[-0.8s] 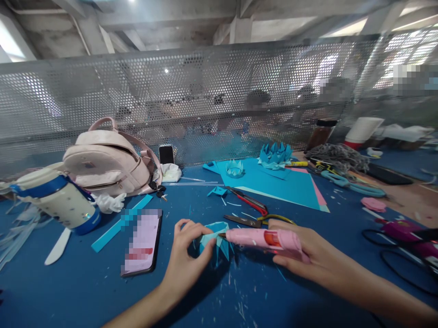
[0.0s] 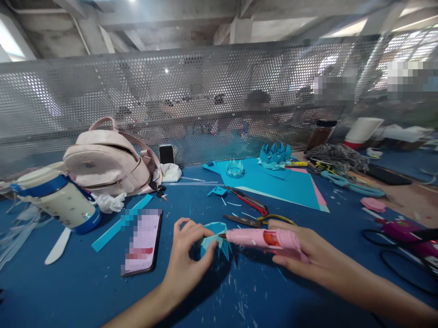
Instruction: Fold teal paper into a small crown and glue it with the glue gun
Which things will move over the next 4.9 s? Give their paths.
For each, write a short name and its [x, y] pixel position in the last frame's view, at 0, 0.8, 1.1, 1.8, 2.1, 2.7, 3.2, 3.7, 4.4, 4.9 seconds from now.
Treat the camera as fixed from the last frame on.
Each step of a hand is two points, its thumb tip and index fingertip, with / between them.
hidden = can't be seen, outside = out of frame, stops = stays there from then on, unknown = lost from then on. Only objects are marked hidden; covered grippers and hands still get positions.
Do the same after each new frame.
teal folded paper crown: [216, 241] [215, 239] [214, 238] [212, 227] [217, 225] [215, 231] [204, 223] stops
pink hot glue gun: [270, 240] [270, 238] [266, 232] [277, 198] [276, 216] [266, 226] [263, 232] [260, 234] [258, 230] [259, 230]
left hand: [215, 238]/[217, 245] [215, 241]/[216, 245] [214, 237]/[215, 244] [207, 226]/[207, 232] [209, 229]/[210, 234] [214, 236]/[210, 238] [208, 235]/[210, 238] [206, 232]/[208, 235] stops
right hand: [269, 254]/[260, 241] [271, 255]/[257, 228] [266, 248]/[253, 227] [272, 206]/[274, 226] [270, 226]/[263, 234] [265, 236]/[257, 236] [264, 243]/[253, 239] [261, 246]/[251, 240] [259, 239]/[256, 244] [259, 239]/[260, 248]

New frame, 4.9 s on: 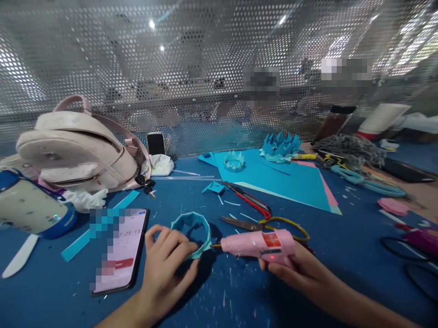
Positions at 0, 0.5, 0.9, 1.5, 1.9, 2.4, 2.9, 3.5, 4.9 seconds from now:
left hand: [195, 248]/[198, 252] [193, 252]/[199, 255] [190, 255]/[198, 262] [189, 257]/[196, 265] [188, 255]/[196, 262] [188, 255]/[198, 258] [187, 253]/[197, 258] [187, 253]/[197, 257] [185, 251]/[195, 253]
right hand: [264, 260]/[263, 266] [264, 260]/[263, 265] [265, 264]/[253, 252] [265, 265]/[252, 251] [266, 265]/[254, 254] [263, 263]/[254, 255] [264, 263]/[262, 263] [262, 263]/[259, 261] [263, 262]/[250, 243]

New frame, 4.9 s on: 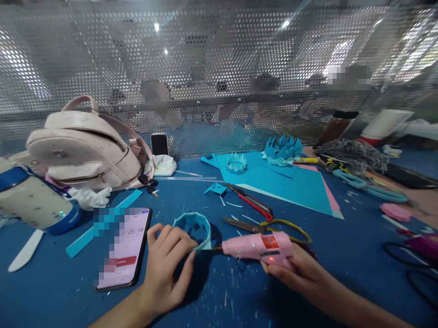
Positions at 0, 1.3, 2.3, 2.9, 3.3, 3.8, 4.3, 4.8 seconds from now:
teal folded paper crown: [193, 232] [196, 235] [197, 236] [199, 232] [197, 233] [203, 223] [199, 229] [203, 226]
pink hot glue gun: [263, 247] [265, 245] [265, 244] [274, 231] [274, 227] [275, 227] [274, 228] [271, 230]
left hand: [188, 249]/[199, 252] [192, 252]/[203, 255] [193, 254]/[204, 256] [197, 239]/[196, 239] [199, 242]/[194, 248] [190, 239]/[203, 238] [201, 242]/[202, 241] [208, 245]/[207, 238]
right hand: [265, 263]/[252, 244] [268, 261]/[267, 268] [268, 261]/[267, 270] [270, 242]/[265, 256] [272, 238]/[267, 254] [273, 239]/[266, 253] [273, 241]/[264, 253] [268, 245]/[262, 255]

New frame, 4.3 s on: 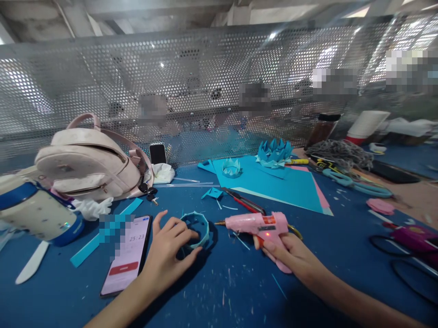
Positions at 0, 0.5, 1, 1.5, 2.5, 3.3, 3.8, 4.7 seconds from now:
teal folded paper crown: [195, 231] [198, 228] [210, 231] [208, 231] [203, 231] [210, 227] [214, 227] [187, 220]
pink hot glue gun: [263, 226] [259, 228] [262, 230] [263, 229] [258, 226] [268, 223] [268, 223] [320, 208]
left hand: [198, 244]/[198, 242] [204, 246]/[203, 239] [194, 243]/[206, 241] [206, 242]/[206, 245] [211, 255]/[198, 242] [215, 242]/[214, 241] [214, 242]/[214, 250] [179, 208]/[182, 204]
right hand: [260, 237]/[256, 251] [255, 241]/[254, 252] [258, 245]/[248, 249] [259, 241]/[249, 244] [256, 238]/[249, 242] [263, 235]/[254, 243] [262, 236]/[255, 242] [310, 217]/[316, 226]

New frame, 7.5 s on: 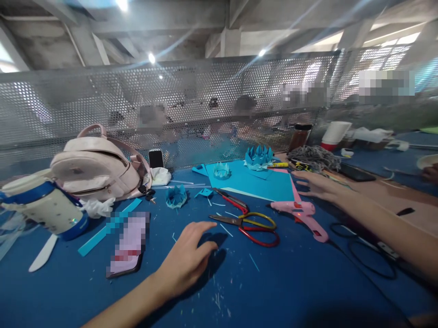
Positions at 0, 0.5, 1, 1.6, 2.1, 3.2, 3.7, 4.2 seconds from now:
pale yellow paper sheet: hidden hidden hidden [262, 163] [265, 164] [261, 175] stops
large teal paper sheet: [253, 181] [252, 180] [241, 178] [233, 174] stops
pink paper sheet: [295, 191] [291, 185] [271, 177] [255, 178] [254, 181] [251, 184] hidden hidden
left hand: [202, 249]/[219, 247] [202, 257]/[219, 256] [244, 201]/[256, 197] [258, 179]/[257, 174] [251, 176]/[248, 171] [257, 181]/[255, 177] stops
right hand: [293, 173]/[290, 176] [301, 181]/[298, 182] [271, 176]/[272, 172] [255, 175]/[256, 175] [258, 178]/[262, 177] [256, 190]/[260, 187] stops

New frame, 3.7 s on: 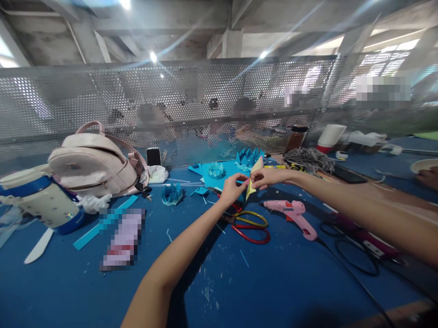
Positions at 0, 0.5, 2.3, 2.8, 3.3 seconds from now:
pale yellow paper sheet: [255, 174] [255, 175] [294, 151] [212, 157] [201, 190]
large teal paper sheet: [227, 173] [226, 172] [227, 177] [232, 174] [237, 172]
left hand: [251, 180]/[250, 176] [251, 181]/[250, 176] [260, 173]/[256, 169] unknown
right hand: [251, 187]/[254, 186] [252, 189]/[255, 186] [283, 108]/[286, 119] [199, 188]/[200, 188] [217, 172]/[218, 173]

